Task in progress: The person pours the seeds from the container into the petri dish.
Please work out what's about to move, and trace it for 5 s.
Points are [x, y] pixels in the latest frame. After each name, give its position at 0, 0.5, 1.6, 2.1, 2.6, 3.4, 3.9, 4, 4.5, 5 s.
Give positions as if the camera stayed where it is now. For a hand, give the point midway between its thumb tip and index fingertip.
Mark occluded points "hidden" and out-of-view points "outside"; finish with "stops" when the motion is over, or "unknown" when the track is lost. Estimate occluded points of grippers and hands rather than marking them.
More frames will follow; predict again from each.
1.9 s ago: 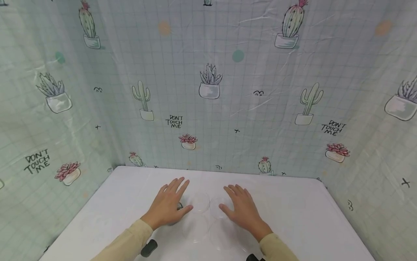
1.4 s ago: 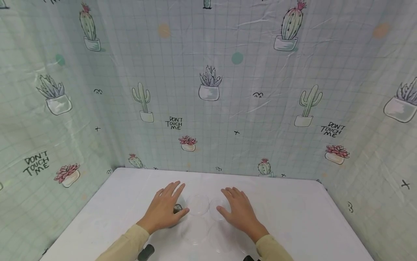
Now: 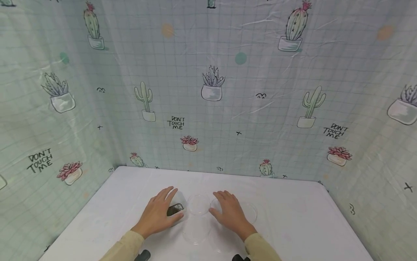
translucent plastic seed container: [175, 205] [175, 205] [174, 206] [174, 201] [175, 199] [178, 195] [179, 195] stops
left hand: [178, 202] [176, 203] [171, 206] [170, 201] [171, 198] [174, 195] [175, 194] stops

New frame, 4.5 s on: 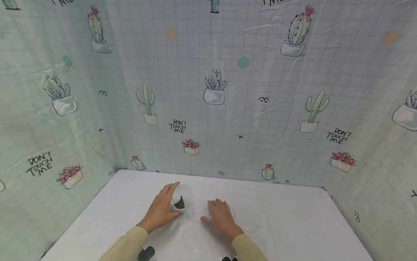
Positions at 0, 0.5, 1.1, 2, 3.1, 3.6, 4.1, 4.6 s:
translucent plastic seed container: [182, 199] [184, 200] [186, 200] [190, 200] [193, 201] stops
left hand: [178, 198] [180, 198] [182, 198] [186, 197] [189, 196] stops

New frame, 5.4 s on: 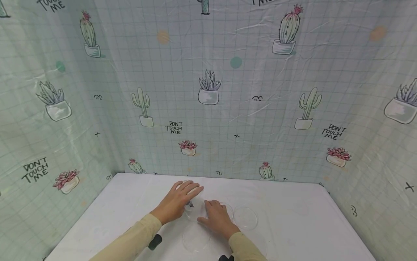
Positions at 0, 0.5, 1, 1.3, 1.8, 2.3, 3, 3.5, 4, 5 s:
translucent plastic seed container: [194, 204] [194, 204] [194, 204] [194, 204] [194, 204] [192, 202] [186, 199] [182, 197] [173, 198] [167, 202]
left hand: [192, 196] [193, 197] [194, 197] [194, 196] [194, 196] [190, 195] [182, 195] [176, 196] [168, 196] [166, 201]

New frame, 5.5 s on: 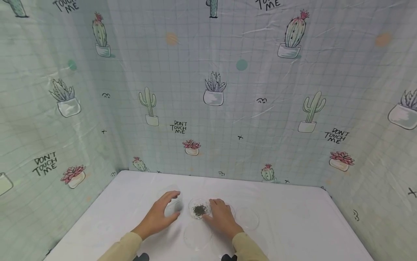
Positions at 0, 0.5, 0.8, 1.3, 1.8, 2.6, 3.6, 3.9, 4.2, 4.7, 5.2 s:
clear round petri dish lid: [197, 236] [197, 236] [197, 236] [197, 236] [198, 236] [193, 221] [198, 212] stops
left hand: [179, 203] [189, 215] [194, 229] [197, 238] [197, 242] [195, 222] [197, 215] [199, 214] [200, 214] [201, 212] [202, 211]

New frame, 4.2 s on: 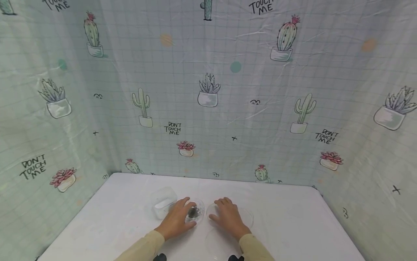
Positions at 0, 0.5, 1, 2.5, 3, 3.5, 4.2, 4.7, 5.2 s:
translucent plastic seed container: [164, 203] [164, 203] [164, 203] [164, 203] [164, 203] [164, 203] [165, 201] [166, 200] [170, 197]
left hand: [195, 215] [196, 213] [196, 212] [177, 202] [169, 199] [164, 200] [159, 201] [160, 199] [164, 195]
right hand: [211, 210] [215, 211] [219, 213] stops

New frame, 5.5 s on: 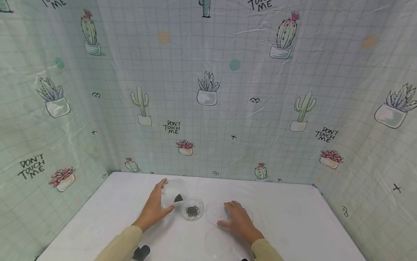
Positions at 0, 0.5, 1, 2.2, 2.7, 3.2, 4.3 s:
translucent plastic seed container: [173, 194] [184, 195] [191, 196] [202, 200] [205, 202] [208, 203] [212, 204]
left hand: [168, 194] [177, 194] [185, 195] [200, 199] [204, 199] [206, 200] [211, 198]

